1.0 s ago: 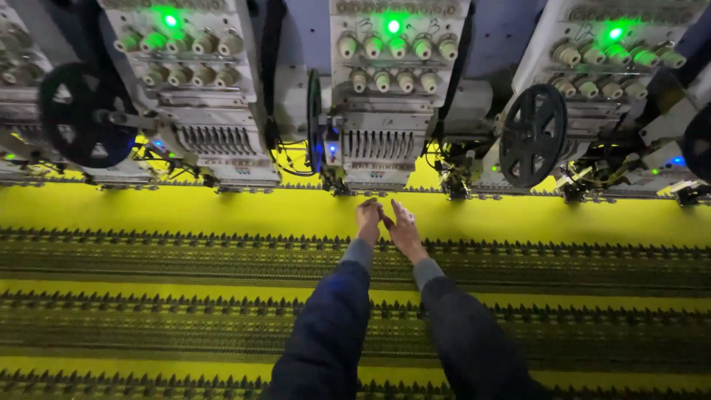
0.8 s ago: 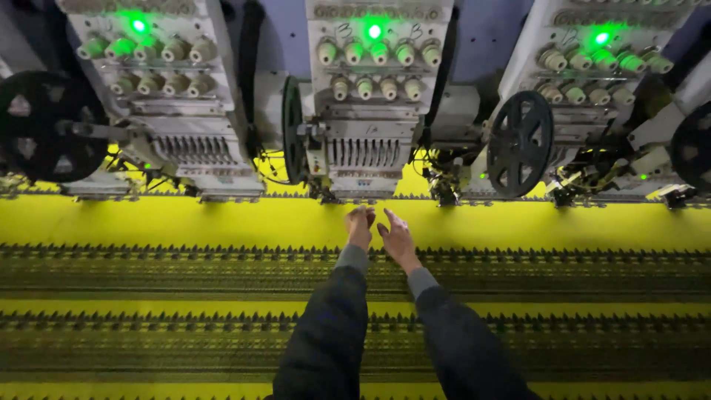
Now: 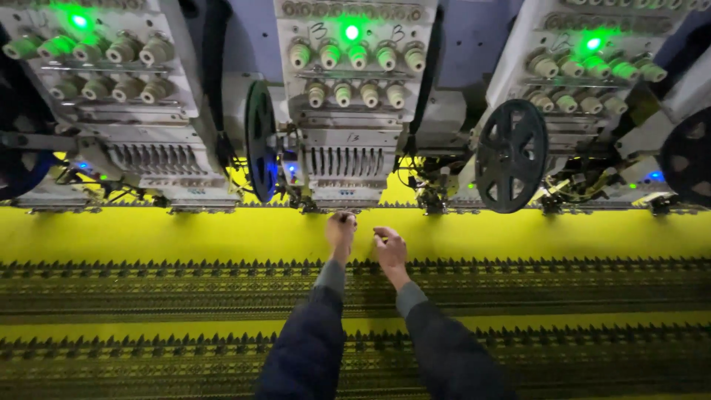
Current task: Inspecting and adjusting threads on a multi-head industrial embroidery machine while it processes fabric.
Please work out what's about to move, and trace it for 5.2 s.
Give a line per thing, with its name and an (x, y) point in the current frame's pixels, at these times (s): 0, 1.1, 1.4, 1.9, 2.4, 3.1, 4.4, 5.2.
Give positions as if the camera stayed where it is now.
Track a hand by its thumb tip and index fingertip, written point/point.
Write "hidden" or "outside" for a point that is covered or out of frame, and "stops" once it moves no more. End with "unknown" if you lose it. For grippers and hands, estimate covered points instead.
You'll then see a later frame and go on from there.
left hand: (352, 218)/(356, 221) (353, 225)/(355, 225) (368, 280)/(368, 277) (346, 219)/(355, 212) (359, 216)/(361, 228) (409, 313)/(411, 300) (372, 234)/(368, 232) (389, 299)/(387, 304)
right hand: (375, 236)/(373, 228) (369, 230)/(369, 223) (359, 235)/(354, 229) (359, 249)/(347, 249) (374, 245)/(363, 248) (447, 356)/(432, 361) (405, 267)/(395, 265) (388, 262)/(379, 253)

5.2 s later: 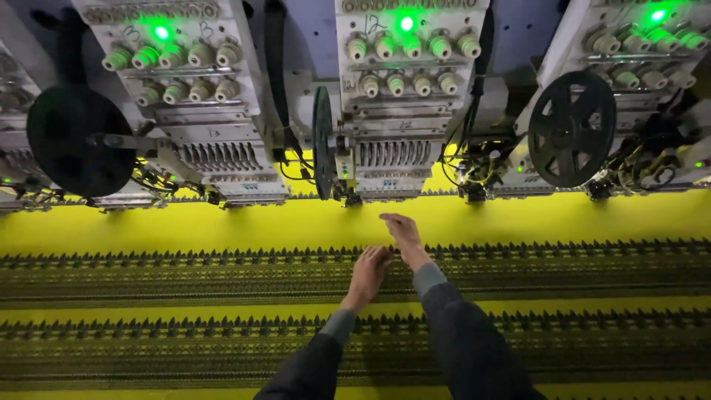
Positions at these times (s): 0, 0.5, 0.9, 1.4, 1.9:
left hand: (389, 255)/(388, 260) (390, 203)/(394, 212) (390, 193)/(390, 204) (421, 277)/(431, 299) (461, 301)/(464, 313)
right hand: (389, 224)/(381, 217) (392, 253)/(383, 257) (397, 250)/(387, 252) (434, 274)/(421, 272) (480, 310)/(477, 307)

